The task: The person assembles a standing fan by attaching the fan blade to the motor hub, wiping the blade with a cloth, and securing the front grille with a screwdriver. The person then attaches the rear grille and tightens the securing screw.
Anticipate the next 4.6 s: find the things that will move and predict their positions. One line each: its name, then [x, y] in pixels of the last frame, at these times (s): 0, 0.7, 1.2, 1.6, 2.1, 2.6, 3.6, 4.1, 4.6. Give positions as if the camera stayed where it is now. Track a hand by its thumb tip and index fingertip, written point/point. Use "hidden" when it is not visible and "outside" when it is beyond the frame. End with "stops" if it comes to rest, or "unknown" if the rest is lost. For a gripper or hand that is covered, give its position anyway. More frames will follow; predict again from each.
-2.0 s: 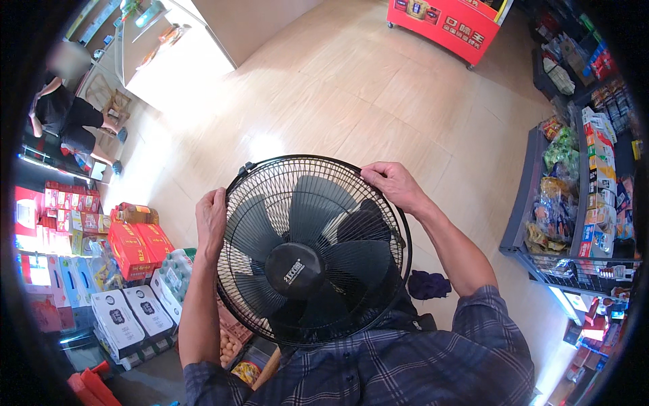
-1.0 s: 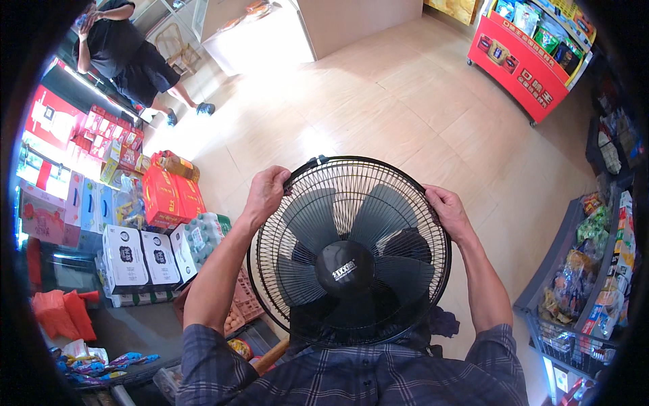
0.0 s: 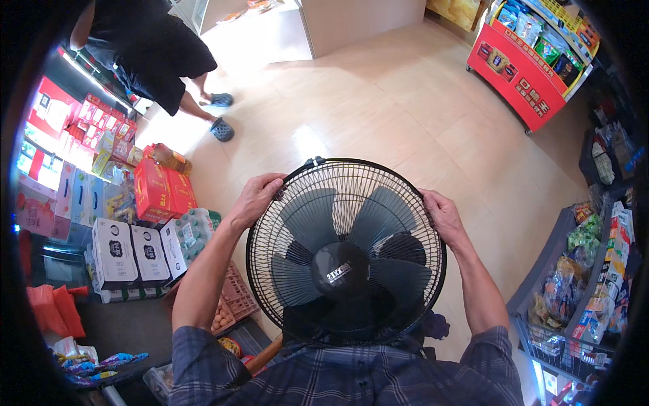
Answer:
left hand: [280, 180]/[287, 180] [270, 188]/[275, 199] [271, 186]/[274, 193] [264, 198]/[273, 195] [263, 202]/[270, 199] stops

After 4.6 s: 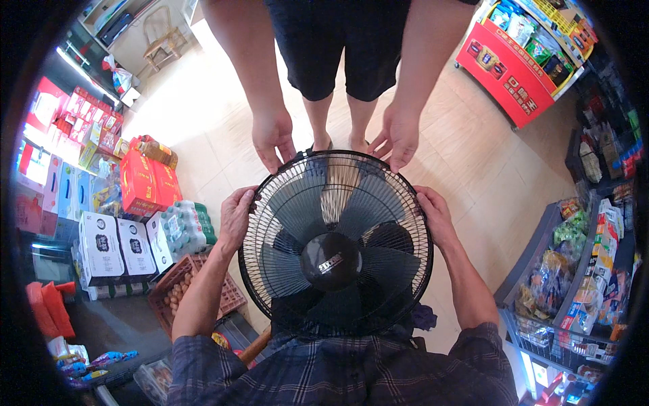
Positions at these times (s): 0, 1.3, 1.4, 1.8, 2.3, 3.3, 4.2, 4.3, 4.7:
black electric fan with wire grille: [334, 250] [338, 251] [338, 251] [336, 252] [335, 252] [335, 252] [338, 234] stops
left hand: [253, 190]/[260, 187] [241, 236]/[249, 231] [241, 245]/[249, 240] [246, 270]/[252, 263] [253, 292]/[257, 285] [264, 299]/[269, 295] [261, 281]/[269, 274] stops
right hand: [419, 194]/[411, 191] [429, 195]/[417, 191] [429, 196]/[417, 192] [432, 203]/[415, 195] [428, 204]/[410, 198] [421, 215]/[407, 207] [433, 197]/[416, 187] stops

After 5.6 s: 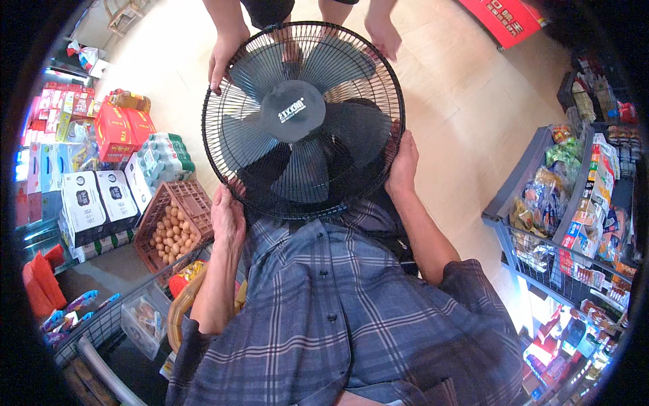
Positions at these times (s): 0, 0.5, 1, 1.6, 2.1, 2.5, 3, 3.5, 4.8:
black and yellow screwdriver: hidden hidden hidden [406, 82] [406, 82] [406, 82] [406, 82] [406, 82] [343, 16]
left hand: [224, 183]/[232, 177] [239, 197]/[245, 190] [281, 210]/[283, 208] [295, 212]/[297, 208] [278, 213]/[279, 208] [193, 148]/[206, 146] [197, 137]/[207, 139] [218, 67]/[220, 77] [308, 36]/[281, 38]
right hand: [407, 131]/[390, 124] [384, 177]/[379, 168] [369, 192]/[370, 185] [356, 196]/[357, 192] [388, 175]/[386, 169] [393, 150]/[390, 141] [418, 147]/[422, 135] [397, 84]/[387, 78] [356, 5]/outside

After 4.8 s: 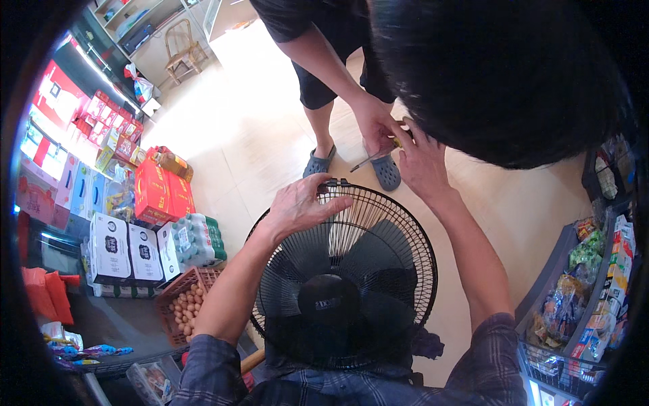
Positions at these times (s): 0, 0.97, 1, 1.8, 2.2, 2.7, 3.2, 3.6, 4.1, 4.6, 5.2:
black and yellow screwdriver: [387, 148] [407, 195] [406, 197] [401, 178] [400, 183] stops
right hand: [402, 153]/[393, 128] [428, 208]/[423, 187] [427, 209]/[422, 187] [428, 174]/[425, 160] [437, 164]/[435, 166] [444, 161]/[438, 161] [436, 169]/[433, 169] stops

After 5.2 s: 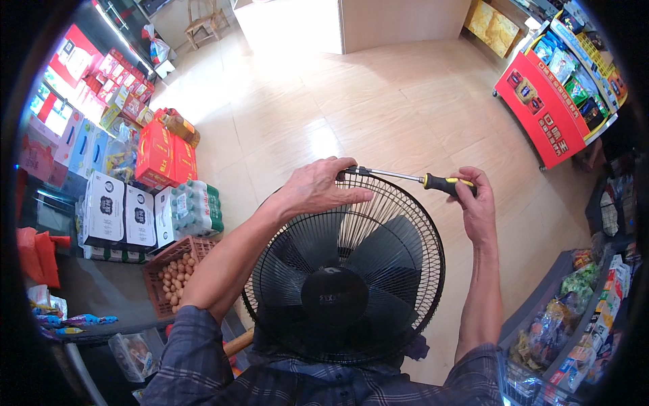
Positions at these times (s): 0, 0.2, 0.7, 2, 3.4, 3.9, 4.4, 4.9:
left hand: [374, 197]/[350, 172] [374, 196]/[351, 173] [373, 196]/[350, 173] [374, 197]/[351, 172] [368, 196]/[348, 169] [357, 166]/[350, 174] [355, 163]/[351, 172] [353, 162]/[351, 177]
right hand: [462, 176]/[458, 174] [458, 178]/[456, 177] [462, 175]/[459, 176] [462, 179]/[461, 172] [450, 180]/[447, 191] [453, 181]/[453, 174] [464, 167]/[461, 163] [464, 173]/[463, 166]

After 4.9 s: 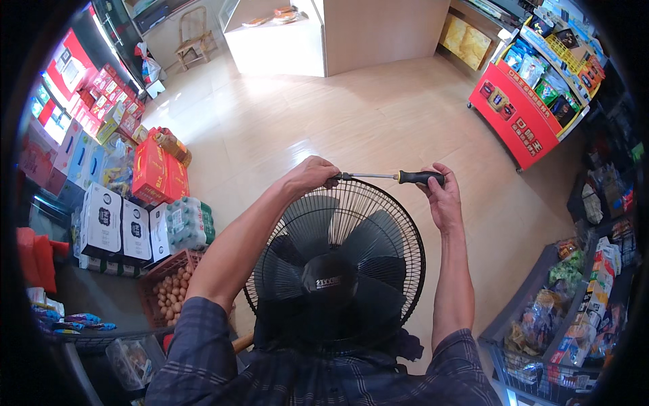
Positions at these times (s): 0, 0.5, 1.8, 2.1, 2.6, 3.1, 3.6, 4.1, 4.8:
right hand: [433, 173]/[432, 168] [434, 168]/[429, 166] [415, 169]/[421, 181] [421, 177]/[427, 166] [423, 175]/[426, 166] [423, 165]/[423, 173] [426, 165]/[422, 175] [425, 170]/[421, 170] [426, 167]/[421, 167]

